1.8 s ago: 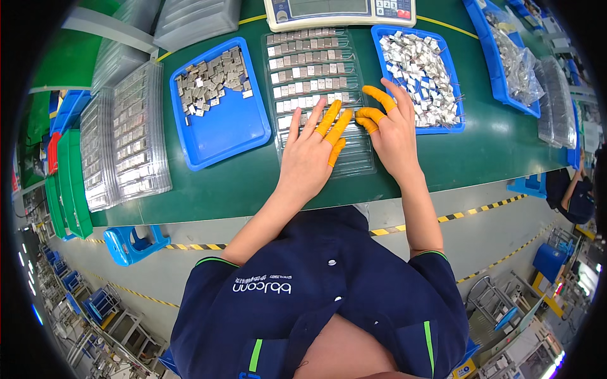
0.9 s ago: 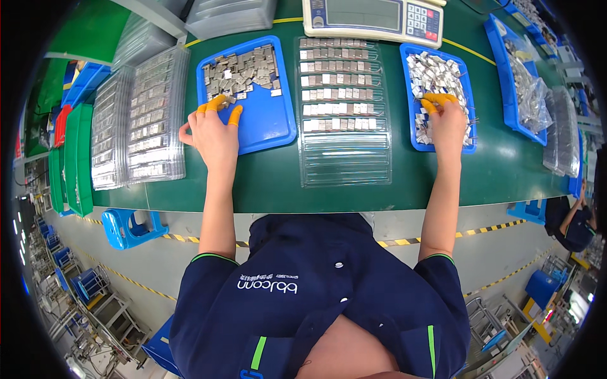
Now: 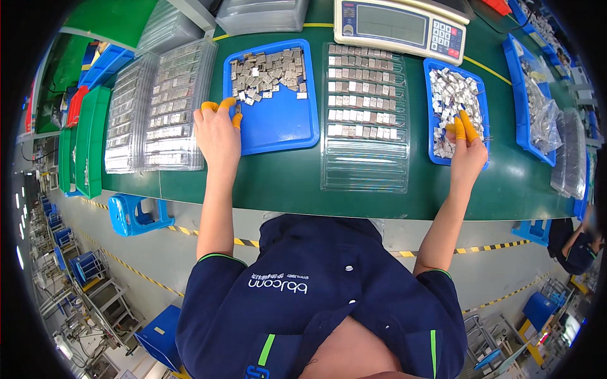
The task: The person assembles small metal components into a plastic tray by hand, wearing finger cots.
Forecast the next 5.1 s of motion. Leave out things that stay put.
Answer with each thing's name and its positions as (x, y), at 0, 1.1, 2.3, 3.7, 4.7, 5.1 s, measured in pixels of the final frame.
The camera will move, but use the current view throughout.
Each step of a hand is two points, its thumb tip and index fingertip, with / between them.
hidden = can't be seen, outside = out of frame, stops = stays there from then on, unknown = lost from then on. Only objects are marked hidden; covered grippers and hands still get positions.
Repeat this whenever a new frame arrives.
small metal shell: (236, 107) (291, 126) (341, 171) (331, 145) stops
small metal shell: (302, 95) (302, 95) (302, 95) (300, 99) (332, 119) (338, 128)
white connector insert with wire: (459, 118) (410, 125) (344, 173) hidden hidden hidden
white connector insert with wire: hidden hidden hidden (447, 128) (361, 122) (353, 131)
left hand: (236, 117)/(226, 107) (291, 133)/(288, 117) (330, 179)/(335, 164) (300, 104)/(296, 93) (329, 131)/(329, 113) (332, 139)/(331, 117)
right hand: (456, 127)/(463, 122) (415, 136)/(419, 125) (344, 179)/(345, 165) (451, 144)/(455, 133) (368, 134)/(374, 116) (364, 138)/(368, 123)

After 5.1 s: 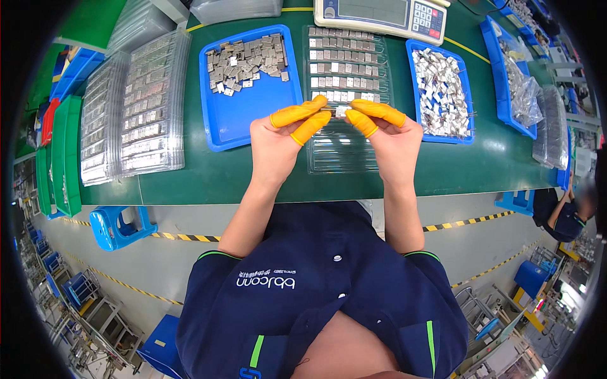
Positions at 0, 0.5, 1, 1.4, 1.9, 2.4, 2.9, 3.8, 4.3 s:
small metal shell: (327, 109) (342, 127) (345, 143) (325, 128) stops
small metal shell: hidden hidden hidden (285, 76) (285, 76) (286, 76) (283, 75) (284, 90) (293, 82)
white connector insert with wire: (341, 112) (349, 129) (349, 144) hidden hidden hidden hidden hidden hidden
white connector insert with wire: hidden hidden hidden hidden hidden (430, 106) (427, 105) (404, 88) (407, 94)
left hand: (321, 121)/(318, 99) (334, 137)/(335, 118) (335, 148)/(337, 132) (250, 109)/(250, 98) (278, 86)/(266, 77) (282, 82)/(276, 72) (276, 81)/(270, 70) (292, 95)/(291, 85) (293, 89)/(287, 76)
right hand: (353, 119)/(356, 103) (349, 132)/(351, 117) (345, 151)/(351, 139) (335, 134)/(336, 129) (438, 122)/(444, 111) (434, 116)/(439, 115) (431, 114)/(436, 108) (408, 86)/(410, 77) (412, 98)/(411, 90)

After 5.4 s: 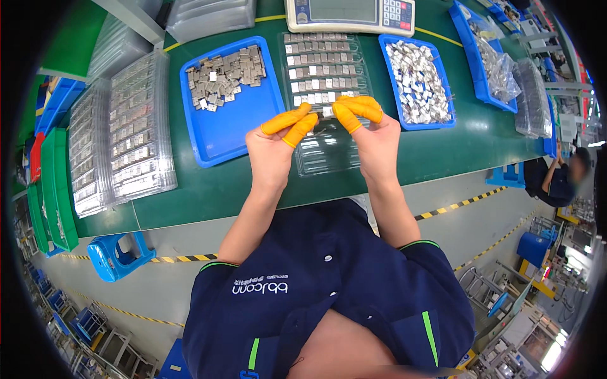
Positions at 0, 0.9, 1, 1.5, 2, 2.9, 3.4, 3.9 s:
small metal shell: (315, 110) (318, 133) stops
small metal shell: hidden hidden hidden hidden (256, 78) (304, 110) (322, 111) (323, 117)
white connector insert with wire: (327, 111) (324, 133) (326, 128) hidden hidden hidden hidden hidden
white connector insert with wire: hidden hidden hidden hidden (413, 98) (343, 100) (330, 115) (331, 124)
left hand: (309, 123)/(305, 107) (315, 147)/(315, 133) (313, 140)/(313, 127) (247, 119)/(245, 108) (258, 83)/(249, 73) (299, 117)/(295, 102) (313, 118)/(312, 104) (314, 125)/(313, 113)
right hand: (337, 116)/(339, 104) (326, 141)/(324, 131) (328, 135)/(328, 123) (331, 135)/(325, 131) (419, 109)/(424, 99) (351, 106)/(347, 93) (342, 122)/(338, 109) (340, 127)/(339, 113)

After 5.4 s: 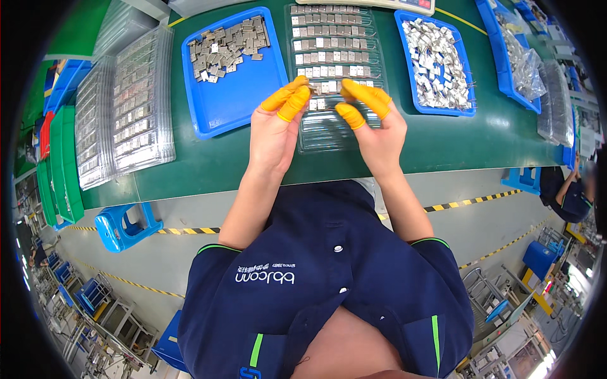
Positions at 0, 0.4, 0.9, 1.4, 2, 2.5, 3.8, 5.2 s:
small metal shell: (311, 88) (335, 98) (327, 103) (327, 103) (327, 103) hidden hidden hidden
small metal shell: hidden hidden hidden (259, 64) (252, 60) (325, 89) (336, 115) (338, 102)
white connector insert with wire: hidden hidden hidden (429, 72) (440, 66) (393, 63) (342, 119) hidden
left hand: (299, 96)/(301, 80) (293, 99)/(288, 83) (280, 113)/(279, 100) (253, 70)/(252, 56) (251, 68)/(251, 62) (320, 98)/(325, 84) (324, 122)/(328, 104) (308, 128)/(324, 108)
right hand: (340, 111)/(345, 92) (350, 110)/(349, 99) (345, 112)/(345, 99) (433, 84)/(440, 76) (443, 76)/(447, 69) (395, 72)/(396, 58) (342, 126)/(339, 107) (354, 111)/(354, 101)

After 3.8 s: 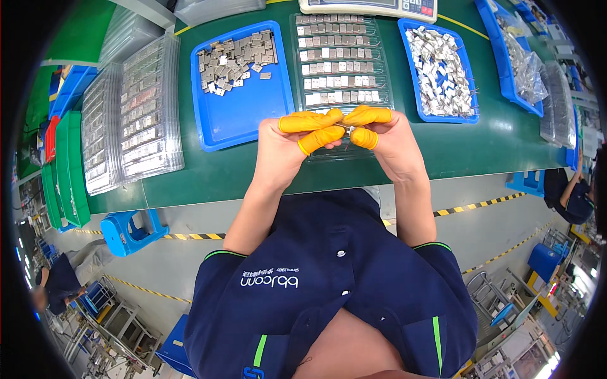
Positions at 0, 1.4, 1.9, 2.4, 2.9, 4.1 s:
small metal shell: (342, 126) (344, 112) stops
left hand: (331, 134)/(335, 116) (315, 138)/(330, 118) (324, 141)/(332, 123) (323, 143)/(329, 122) (336, 145)/(334, 121) (335, 146)/(333, 122)
right hand: (349, 137)/(345, 118) (360, 121)/(360, 111) (356, 127)/(360, 114) (352, 127)/(356, 118) (357, 123)/(359, 114) (364, 130)/(356, 119)

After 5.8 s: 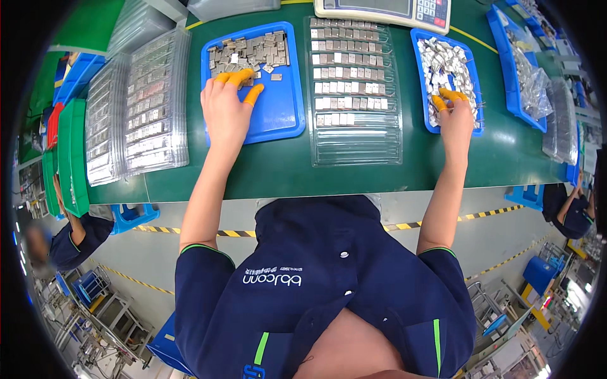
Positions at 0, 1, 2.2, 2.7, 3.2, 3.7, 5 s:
small metal shell: hidden (288, 80) (333, 113) (346, 167) (361, 119) stops
white connector insert with wire: (436, 93) (461, 89) (337, 112) (349, 169) hidden hidden hidden
left hand: (255, 87)/(247, 73) (290, 90)/(287, 75) (323, 125)/(321, 108) (333, 167)/(338, 156) (330, 136)/(331, 125) (286, 127)/(284, 114) (243, 82)/(236, 75)
right hand: (444, 106)/(448, 100) (457, 96)/(465, 89) (347, 117)/(349, 104) (347, 173)/(347, 157) (381, 125)/(378, 115) (368, 127)/(363, 120) (458, 103)/(461, 93)

